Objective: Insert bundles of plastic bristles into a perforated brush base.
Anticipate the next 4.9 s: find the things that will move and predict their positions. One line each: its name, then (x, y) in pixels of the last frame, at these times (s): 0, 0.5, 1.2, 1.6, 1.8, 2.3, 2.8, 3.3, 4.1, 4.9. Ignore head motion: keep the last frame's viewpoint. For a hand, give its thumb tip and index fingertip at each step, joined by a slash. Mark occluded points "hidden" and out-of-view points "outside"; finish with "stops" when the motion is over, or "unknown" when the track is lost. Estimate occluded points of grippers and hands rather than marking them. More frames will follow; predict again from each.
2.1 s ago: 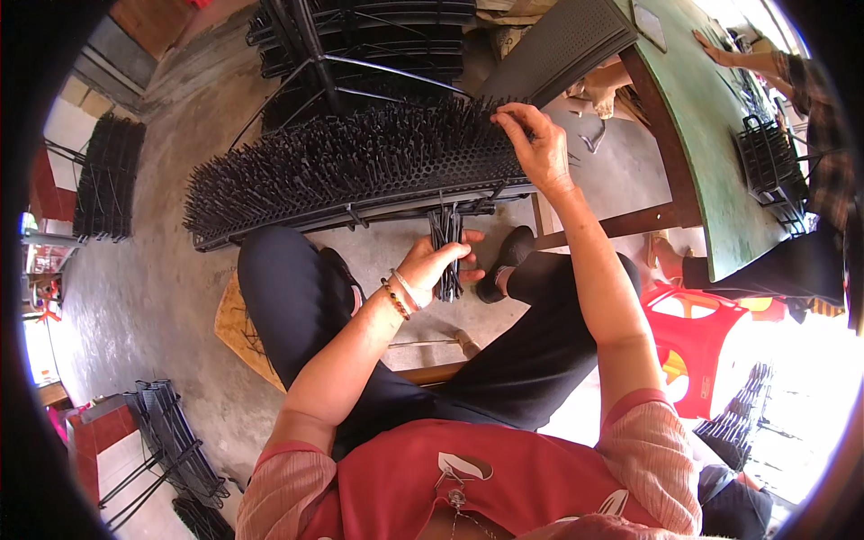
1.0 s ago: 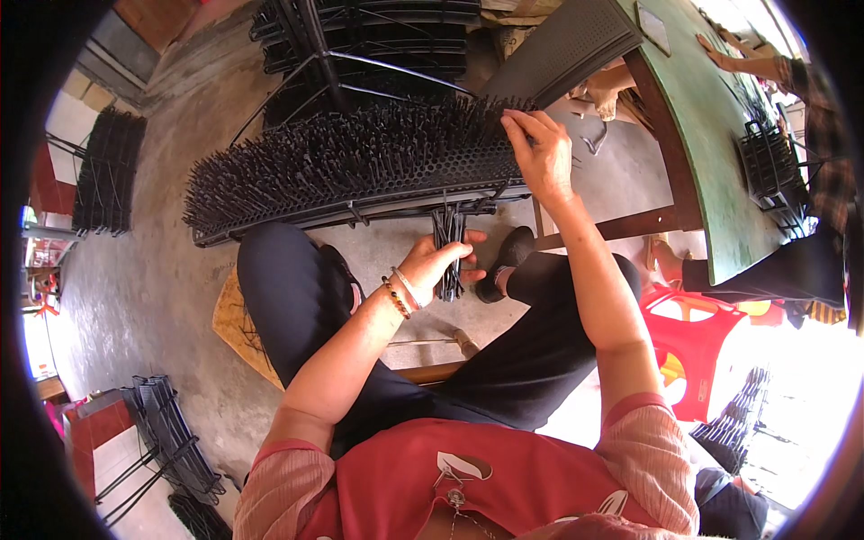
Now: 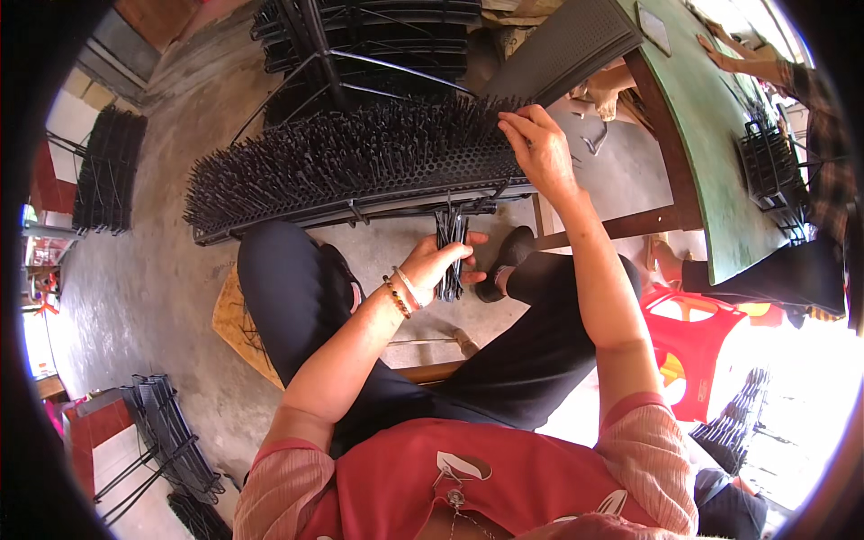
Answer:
bundle of black plastic bristles: (449, 250) (447, 249) (433, 236) (438, 248) (442, 247) (454, 253) stops
black plastic bristle: hidden hidden (462, 212) (521, 124) (556, 114) (532, 111) (522, 109) (511, 115) hidden hidden
right hand: (508, 126)/(507, 115) (509, 129)/(508, 118) (462, 185)/(459, 188) (531, 128)/(523, 123) (570, 112)/(569, 103) (544, 108)/(542, 103) (534, 107)/(532, 102) (520, 116)/(520, 109) (511, 125)/(511, 113) (512, 123)/(510, 114)

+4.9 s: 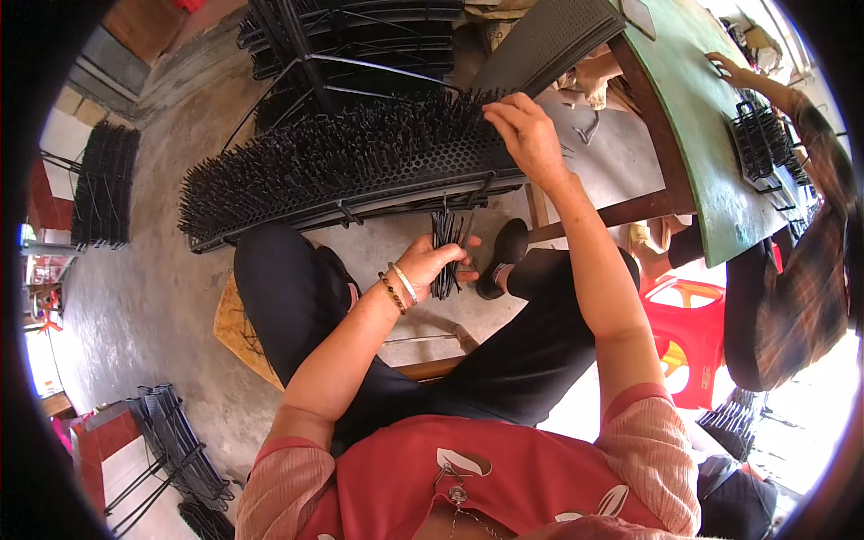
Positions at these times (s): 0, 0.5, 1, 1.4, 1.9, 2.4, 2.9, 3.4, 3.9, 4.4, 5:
bundle of black plastic bristles: (445, 252) (445, 246) (442, 242) (445, 244) (434, 237) (432, 234) (425, 234) (445, 247) stops
black plastic bristle: hidden hidden hidden hidden (449, 207) (447, 207) (477, 184) (527, 100) (531, 98) hidden hidden
left hand: (464, 248)/(477, 243) (463, 238)/(474, 231) (461, 232)/(467, 224) (459, 241)/(473, 226) (450, 226)/(459, 212) (449, 220)/(454, 212) (443, 217)/(449, 210) (464, 239)/(474, 235) (462, 243)/(472, 234) (466, 240)/(473, 235) (462, 233)/(468, 227)
right hand: (496, 114)/(494, 105) (513, 106)/(516, 96) (510, 111)/(514, 103) (505, 117)/(512, 112) (457, 199)/(458, 201) (453, 200)/(455, 200) (489, 161)/(490, 162) (531, 103)/(536, 92) (534, 104)/(540, 90) (517, 113)/(520, 102) (515, 120)/(516, 112)

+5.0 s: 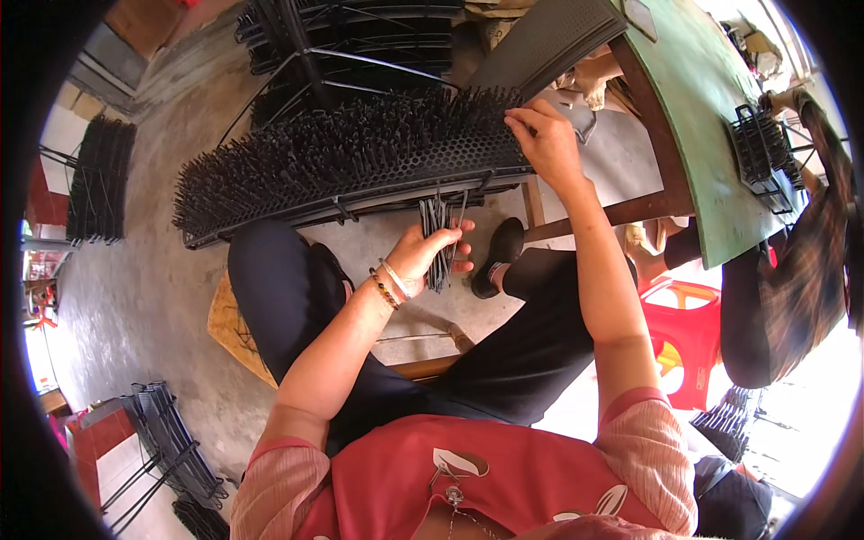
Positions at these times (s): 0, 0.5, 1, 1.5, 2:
black plastic bristle: hidden (457, 233) (466, 98) (450, 110) hidden
right hand: (512, 118)/(513, 109) (453, 194)/(453, 196) (471, 111)/(476, 92) (458, 119)/(459, 104) (462, 125)/(461, 114)

